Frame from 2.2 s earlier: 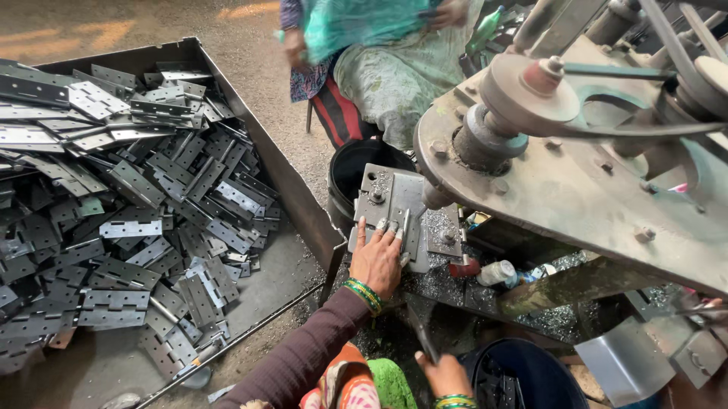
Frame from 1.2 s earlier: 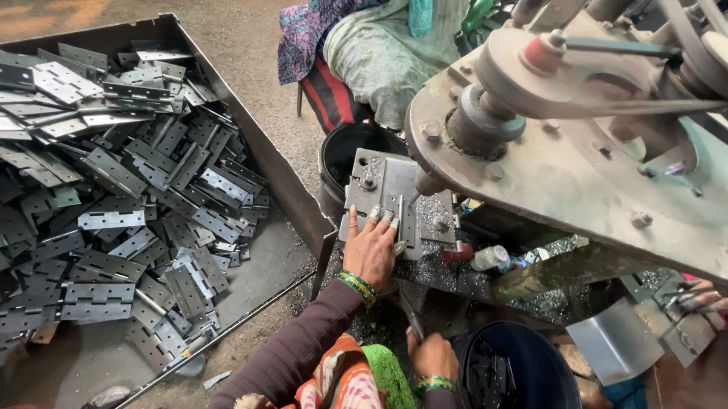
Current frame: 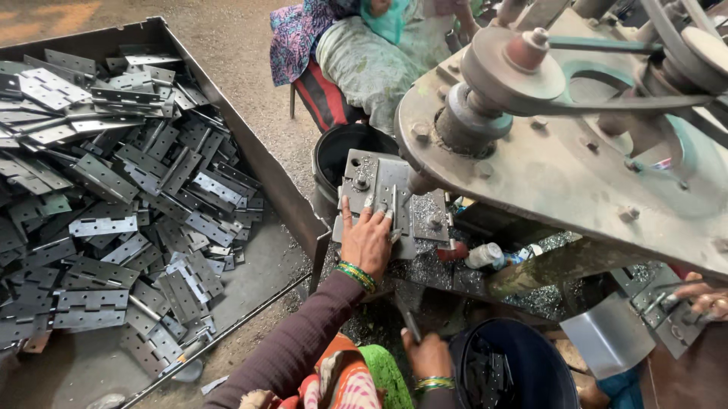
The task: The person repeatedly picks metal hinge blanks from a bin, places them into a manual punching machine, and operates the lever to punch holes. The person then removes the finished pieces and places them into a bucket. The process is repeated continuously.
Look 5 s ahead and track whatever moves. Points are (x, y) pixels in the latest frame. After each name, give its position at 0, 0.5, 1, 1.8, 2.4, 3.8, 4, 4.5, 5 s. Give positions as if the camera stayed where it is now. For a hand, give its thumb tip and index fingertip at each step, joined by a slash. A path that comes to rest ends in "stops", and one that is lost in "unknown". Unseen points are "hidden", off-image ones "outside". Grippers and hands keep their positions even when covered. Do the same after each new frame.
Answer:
steel hinge blank: (387, 210) (386, 198) (385, 190) (390, 166) hidden hidden hidden hidden hidden
steel hinge blank: hidden hidden hidden hidden (218, 304) (376, 223) (381, 227) (385, 218) (386, 210)
left hand: (385, 233)/(385, 215) (383, 221)/(385, 206) (382, 209)/(385, 202) (394, 216)/(387, 191) (244, 316)/(236, 300) (393, 264)/(392, 234) (383, 260)/(378, 228) (389, 246)/(383, 220) (380, 237)/(383, 215)
right hand: (406, 329)/(423, 343) (413, 330)/(426, 340) (412, 327)/(426, 338) (408, 332)/(422, 347) (406, 322)/(418, 327) (408, 334)/(418, 336) (408, 330)/(420, 333) (401, 330)/(409, 342) (406, 331)/(418, 342)

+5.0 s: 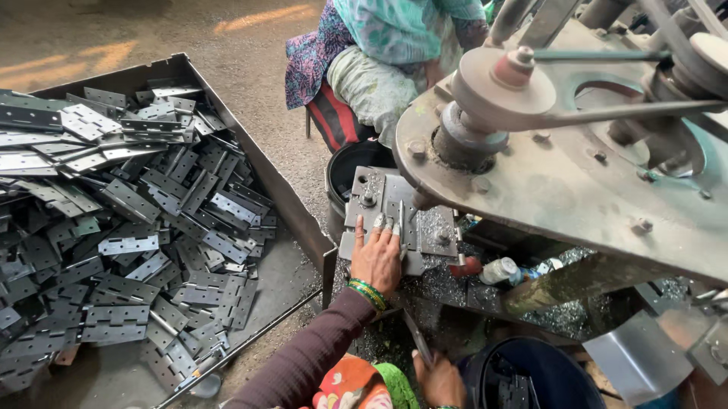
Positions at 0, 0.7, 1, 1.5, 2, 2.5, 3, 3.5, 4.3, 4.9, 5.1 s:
metal machine lever: (416, 335) (417, 337) (425, 330) (425, 334) (418, 339) (425, 338) (425, 336) (430, 330) (422, 334) (420, 337) (417, 340)
steel hinge blank: (394, 226) (394, 207) (394, 201) (394, 203) (395, 196) hidden hidden hidden hidden hidden hidden
steel hinge blank: hidden hidden hidden hidden hidden (410, 276) (408, 253) (402, 248) (396, 238) (395, 239) (390, 236)
left hand: (388, 253)/(391, 231) (385, 235)/(391, 215) (392, 225)/(392, 216) (394, 224)/(393, 209) (391, 220)/(394, 205) (398, 293)/(401, 266) (418, 275)/(416, 252) (413, 274)/(395, 240) (403, 262)/(392, 227) (395, 267)/(390, 234) (386, 263)/(388, 237)

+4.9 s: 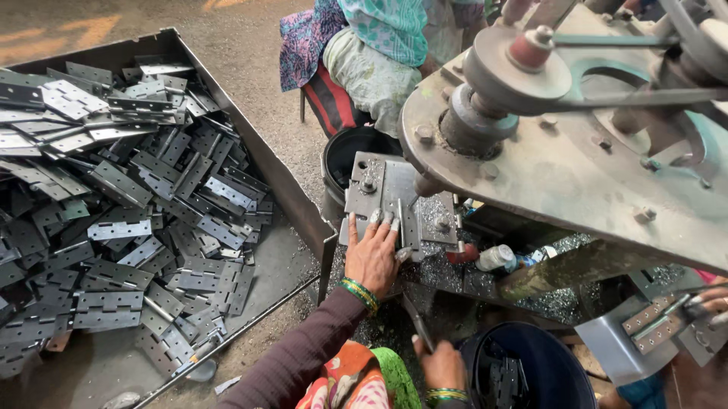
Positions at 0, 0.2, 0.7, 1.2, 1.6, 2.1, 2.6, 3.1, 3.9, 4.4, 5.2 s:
steel hinge blank: (396, 225) (390, 222) (394, 210) (394, 198) (394, 200) (394, 196) (393, 182) (396, 159) hidden hidden hidden
steel hinge blank: hidden hidden hidden hidden hidden hidden hidden hidden (190, 290) (233, 291) (395, 233)
left hand: (395, 253)/(390, 220) (386, 249)/(388, 223) (391, 235)/(393, 210) (388, 225)/(392, 206) (387, 228)/(387, 219) (389, 222)/(389, 218) (388, 216)/(392, 209) (402, 225)/(392, 198) (219, 314)/(196, 291) (248, 303)/(226, 290) (403, 278)/(408, 245)

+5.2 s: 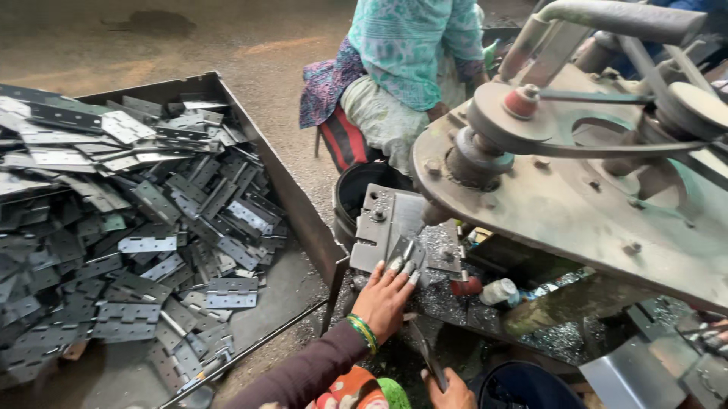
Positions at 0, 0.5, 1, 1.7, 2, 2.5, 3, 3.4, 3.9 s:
metal machine lever: (428, 353) (425, 337) (427, 338) (424, 345) (416, 351) (418, 349) (417, 350) (427, 344) (428, 344)
steel hinge blank: (404, 258) (404, 249) (401, 250) (402, 241) (401, 238) (402, 230) stops
left hand: (410, 301)/(416, 270) (397, 276)/(399, 252) (401, 280)/(397, 250) (403, 265)/(401, 245) (396, 262)/(400, 244) (397, 252)/(401, 239) (397, 251)/(399, 240) (393, 245)/(399, 237) (398, 250)/(401, 243)
right hand: (423, 369)/(435, 379) (418, 353)/(436, 362) (424, 354)/(438, 363) (420, 361)/(432, 374) (413, 362)/(423, 380) (417, 361)/(435, 382) (415, 358)/(428, 370) (424, 359)/(437, 375) (424, 359)/(437, 369)

